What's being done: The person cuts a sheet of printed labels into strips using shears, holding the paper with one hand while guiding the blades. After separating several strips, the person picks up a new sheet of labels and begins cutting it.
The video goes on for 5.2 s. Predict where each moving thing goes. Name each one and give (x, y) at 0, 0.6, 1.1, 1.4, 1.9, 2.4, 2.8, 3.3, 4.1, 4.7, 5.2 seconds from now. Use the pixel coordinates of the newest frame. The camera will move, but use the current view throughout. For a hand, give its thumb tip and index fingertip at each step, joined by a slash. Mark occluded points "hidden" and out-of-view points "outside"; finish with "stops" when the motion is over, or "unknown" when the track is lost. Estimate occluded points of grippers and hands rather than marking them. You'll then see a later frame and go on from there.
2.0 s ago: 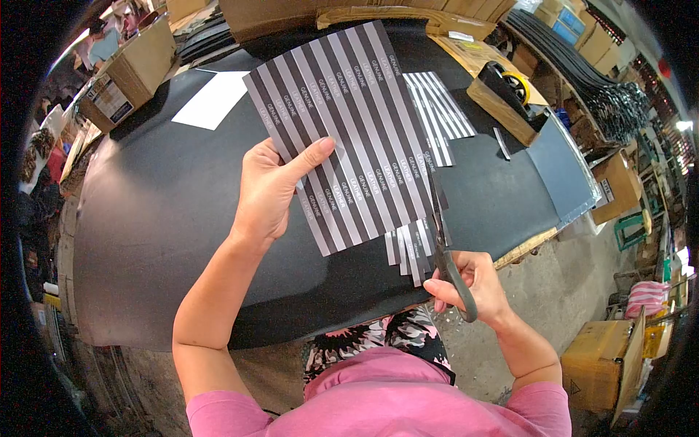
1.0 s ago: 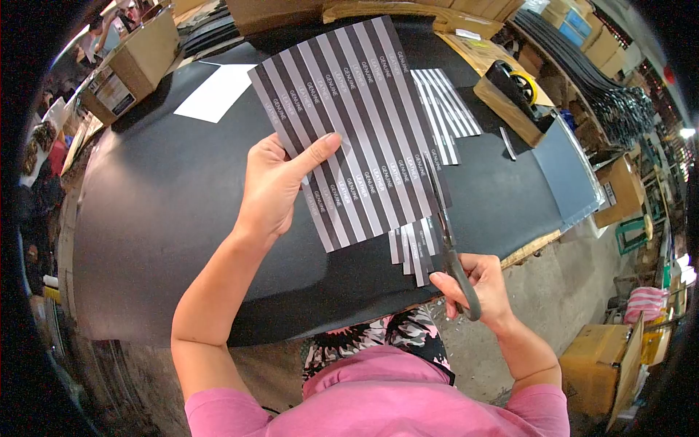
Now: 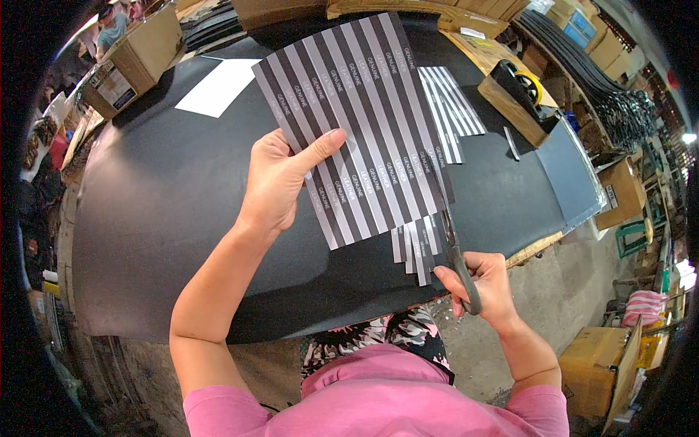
black and grey striped label sheet: (356, 130) (375, 147) (372, 144) (371, 144) (372, 145) (374, 148) (390, 167) (391, 168) (390, 168) (391, 170) (402, 187)
large black-handled shears: (450, 234) (454, 216) (453, 214) (452, 213) (453, 214) (453, 210) (457, 194) (458, 192) (458, 188) (455, 182) (462, 185)
left hand: (335, 137)/(336, 130) (355, 148)/(354, 140) (352, 147)/(352, 140) (351, 146)/(351, 139) (352, 148)/(350, 140) (353, 151)/(354, 146) (373, 172)/(373, 164) (376, 172)/(378, 164) (374, 171)/(378, 166) (373, 174)/(376, 167) (379, 169)/(384, 172)
right hand: (439, 272)/(450, 287) (439, 258)/(446, 269) (439, 252)/(448, 268) (439, 253)/(450, 270) (440, 253)/(452, 271) (436, 252)/(446, 266) (444, 247)/(448, 254) (448, 243)/(449, 250) (444, 242)/(455, 254) (445, 243)/(454, 253) (444, 238)/(451, 243)

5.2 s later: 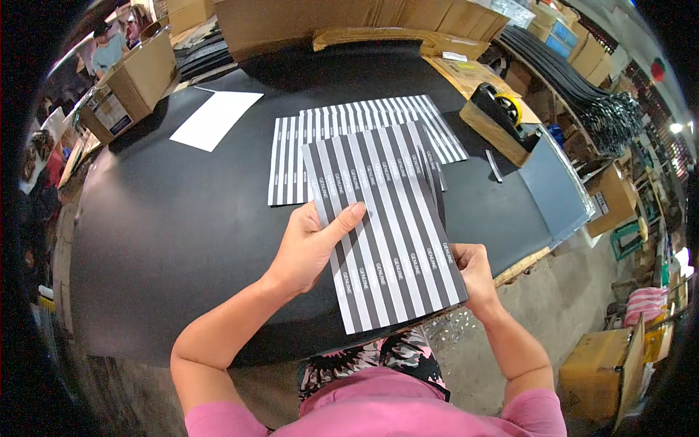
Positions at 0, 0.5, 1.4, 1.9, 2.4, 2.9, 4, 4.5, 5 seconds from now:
black and grey striped label sheet: (381, 222) (381, 220) (381, 220) (387, 230) (385, 228) (386, 229) (372, 215) (342, 184) (347, 194)
large black-handled shears: (441, 214) (443, 207) (440, 200) (439, 197) (435, 192) (436, 192) (438, 224) (435, 289) (426, 289)
left hand: (358, 207)/(364, 207) (358, 207)/(369, 211) (357, 209)/(366, 212) (364, 215)/(373, 217) (363, 214)/(372, 214) (363, 215)/(372, 215) (354, 202)/(354, 200) (317, 171)/(321, 170) (328, 182)/(331, 180)
right hand: (426, 265)/(433, 269) (427, 256)/(433, 263) (428, 256)/(432, 263) (425, 247)/(428, 253) (423, 245)/(426, 250) (425, 246)/(428, 251) (423, 237)/(422, 247) (417, 332)/(427, 330) (410, 331)/(420, 330)

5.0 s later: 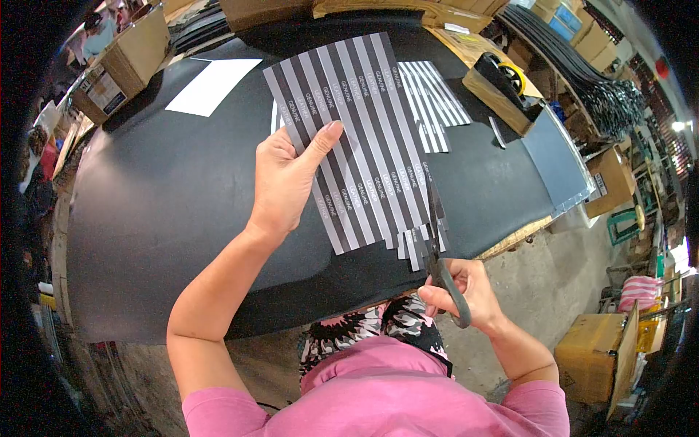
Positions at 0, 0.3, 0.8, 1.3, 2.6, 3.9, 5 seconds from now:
black and grey striped label sheet: (355, 141) (356, 142) (356, 143) (356, 144) (370, 155) (365, 153) (372, 162)
large black-handled shears: (435, 247) (436, 247) (437, 248) (438, 249) (441, 222) (437, 217) (436, 191)
left hand: (336, 127)/(337, 128) (336, 129)/(338, 128) (336, 129)/(339, 128) (336, 129)/(341, 131) (351, 140)/(355, 145) (344, 136)/(346, 138) (356, 147)/(361, 151)
right hand: (419, 291)/(428, 292) (420, 290)/(432, 291) (420, 289)/(434, 295) (423, 286)/(437, 299) (426, 264)/(435, 275) (425, 257)/(433, 273) (424, 246)/(431, 254)

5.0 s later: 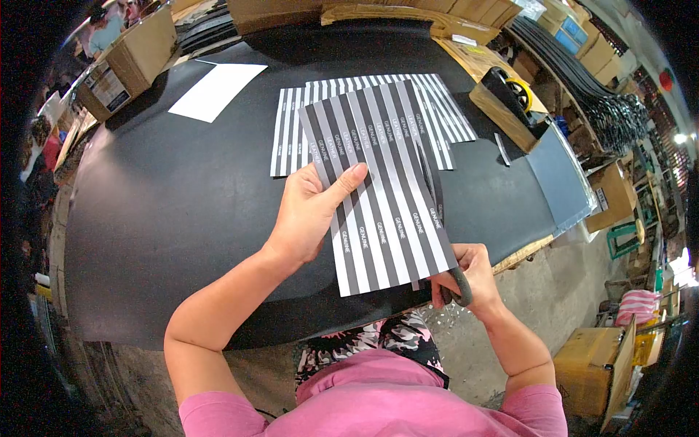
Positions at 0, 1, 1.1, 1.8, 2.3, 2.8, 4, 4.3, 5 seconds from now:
black and grey striped label sheet: (378, 184) (383, 194) (383, 193) (382, 193) (387, 198) (394, 205) (403, 219) (399, 212) (399, 215)
large black-handled shears: (440, 213) (440, 202) (441, 202) (439, 200) (442, 204) (446, 198) (444, 193) (442, 188) (441, 187)
left hand: (362, 168)/(367, 171) (365, 176)/(370, 179) (366, 177)/(369, 178) (366, 176)/(370, 179) (372, 181)/(376, 182) (377, 190)/(385, 187) (387, 202)/(392, 202) (382, 196)/(389, 196) (385, 196)/(390, 196)
right hand: (426, 268)/(432, 276) (434, 273)/(439, 275) (434, 274)/(439, 276) (433, 263)/(434, 272) (433, 267)/(441, 275) (429, 251)/(431, 253) (429, 245)/(430, 244) (425, 230)/(426, 240) (424, 228)/(424, 234)

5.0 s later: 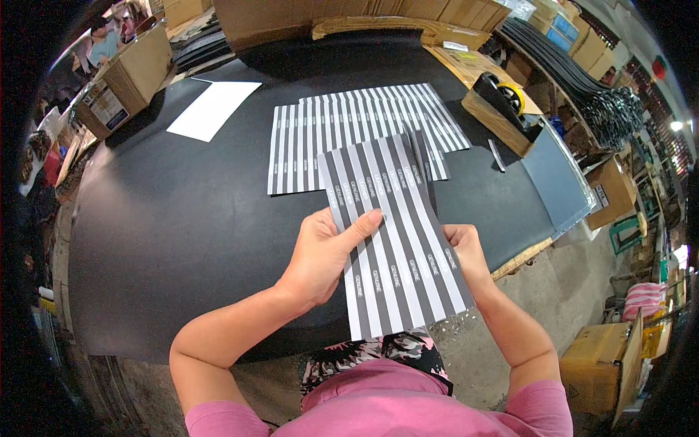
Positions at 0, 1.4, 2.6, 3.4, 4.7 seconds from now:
black and grey striped label sheet: (391, 229) (353, 191) (353, 196) (351, 196) (367, 209)
large black-handled shears: (433, 199) (425, 292) (424, 290) (425, 288) (428, 278)
left hand: (376, 212)/(382, 212) (336, 175)/(340, 172) (343, 180)/(348, 174) (338, 179)/(344, 180) (357, 191)/(361, 186)
right hand: (418, 241)/(418, 246) (411, 335)/(418, 334) (410, 334)/(420, 332) (414, 325)/(422, 334) (415, 317)/(427, 329)

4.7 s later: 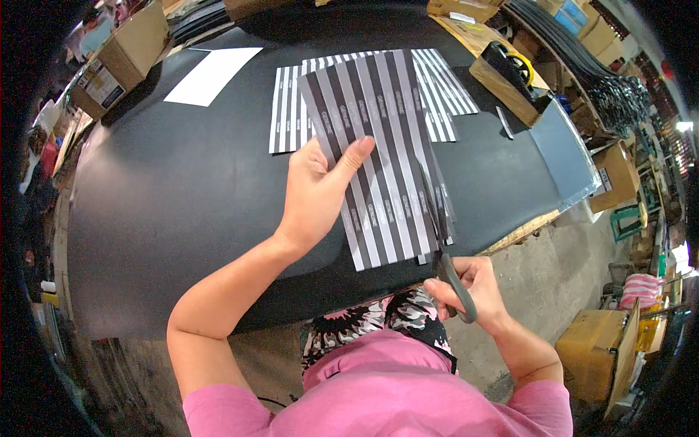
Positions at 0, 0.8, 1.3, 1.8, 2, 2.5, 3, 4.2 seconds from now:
black and grey striped label sheet: (377, 158) (369, 149) (390, 152) (387, 151) stops
large black-handled shears: (439, 238) (439, 219) (449, 213) (449, 212) (449, 212) (450, 214) (449, 214) (443, 210)
left hand: (367, 137)/(370, 136) (357, 133)/(359, 134) (391, 165)/(377, 139) (393, 164)/(378, 139) (392, 164)/(380, 140) (391, 165)/(379, 140) (390, 166)/(379, 142) (370, 146)/(372, 146)
right hand: (425, 280)/(437, 294) (423, 265)/(434, 275) (432, 263)/(433, 262) (433, 256)/(434, 259) (434, 256)/(435, 261) (435, 254)/(436, 263) (435, 253)/(439, 263) (437, 257)/(444, 269)

